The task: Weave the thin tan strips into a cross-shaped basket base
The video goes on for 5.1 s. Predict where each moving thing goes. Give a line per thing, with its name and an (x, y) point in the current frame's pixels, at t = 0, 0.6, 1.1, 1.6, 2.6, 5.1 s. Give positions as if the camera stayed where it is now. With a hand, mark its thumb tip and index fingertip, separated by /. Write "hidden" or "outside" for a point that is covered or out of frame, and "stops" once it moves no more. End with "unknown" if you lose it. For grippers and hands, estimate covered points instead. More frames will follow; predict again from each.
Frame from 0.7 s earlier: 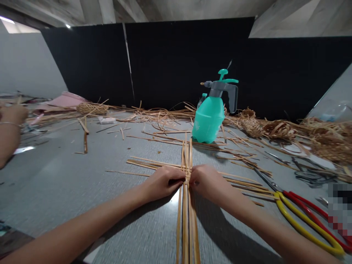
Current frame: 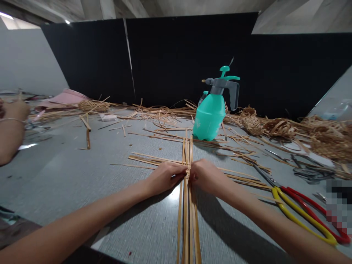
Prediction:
right hand: (195, 178)/(191, 184) (195, 178)/(189, 182) (196, 177)/(191, 183) (200, 181)/(194, 182) (203, 181)/(198, 186) (192, 180)/(192, 184)

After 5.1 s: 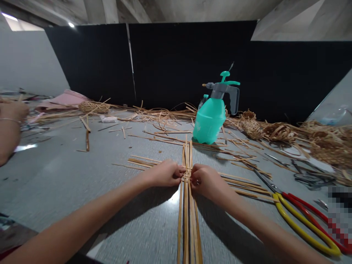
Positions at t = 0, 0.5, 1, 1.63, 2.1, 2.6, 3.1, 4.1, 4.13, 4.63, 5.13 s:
right hand: (192, 184)/(192, 189) (194, 182)/(192, 184) (193, 184)/(191, 183) (190, 186)/(191, 186) (193, 184)/(191, 187) (192, 183)/(190, 183) (189, 184)/(190, 181) (189, 186)/(191, 184) (189, 186)/(190, 184) (192, 184)/(188, 183) (193, 185)/(192, 189)

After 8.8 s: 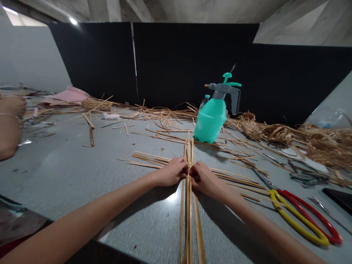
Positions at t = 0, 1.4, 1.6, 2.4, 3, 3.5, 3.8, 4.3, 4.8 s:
left hand: (185, 175)/(187, 176) (182, 171)/(180, 176) (182, 173)/(184, 177) (182, 174)/(184, 178) (182, 173)/(184, 177) (182, 172)/(182, 174) (178, 168)/(180, 159) stops
right hand: (190, 179)/(191, 180) (194, 178)/(195, 180) (194, 178)/(195, 179) (191, 179)/(186, 177) (186, 177)/(188, 176) (186, 175)/(185, 176) (182, 174)/(181, 173) (178, 171)/(180, 171) (182, 170)/(181, 169)

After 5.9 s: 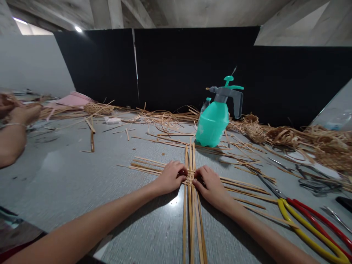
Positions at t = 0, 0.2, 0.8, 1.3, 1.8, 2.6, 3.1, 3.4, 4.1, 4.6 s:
left hand: (185, 177)/(187, 178) (188, 178)/(187, 177) (188, 178)/(187, 179) (183, 181)/(183, 183) (185, 184)/(185, 183) (188, 185)/(191, 185) (189, 187)/(192, 184) (189, 187)/(192, 184) (187, 181)/(187, 182) (188, 183)/(188, 181)
right hand: (194, 179)/(194, 179) (194, 180)/(192, 178) (194, 180)/(192, 180) (194, 183)/(191, 183) (194, 183)/(191, 183) (197, 187)/(197, 187) (195, 188)/(195, 187) (195, 189)/(197, 187) (196, 190)/(194, 182) (194, 189)/(194, 184)

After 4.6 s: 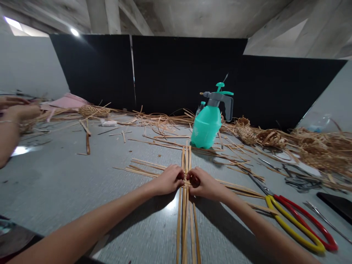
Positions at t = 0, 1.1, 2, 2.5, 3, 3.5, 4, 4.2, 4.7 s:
right hand: (190, 189)/(189, 184) (188, 189)/(188, 182) (189, 188)/(190, 184) (188, 190)/(188, 190) (189, 189)/(191, 186) (189, 190)/(191, 186) (191, 189)/(190, 188) (191, 188)/(191, 191) (190, 189)/(192, 192)

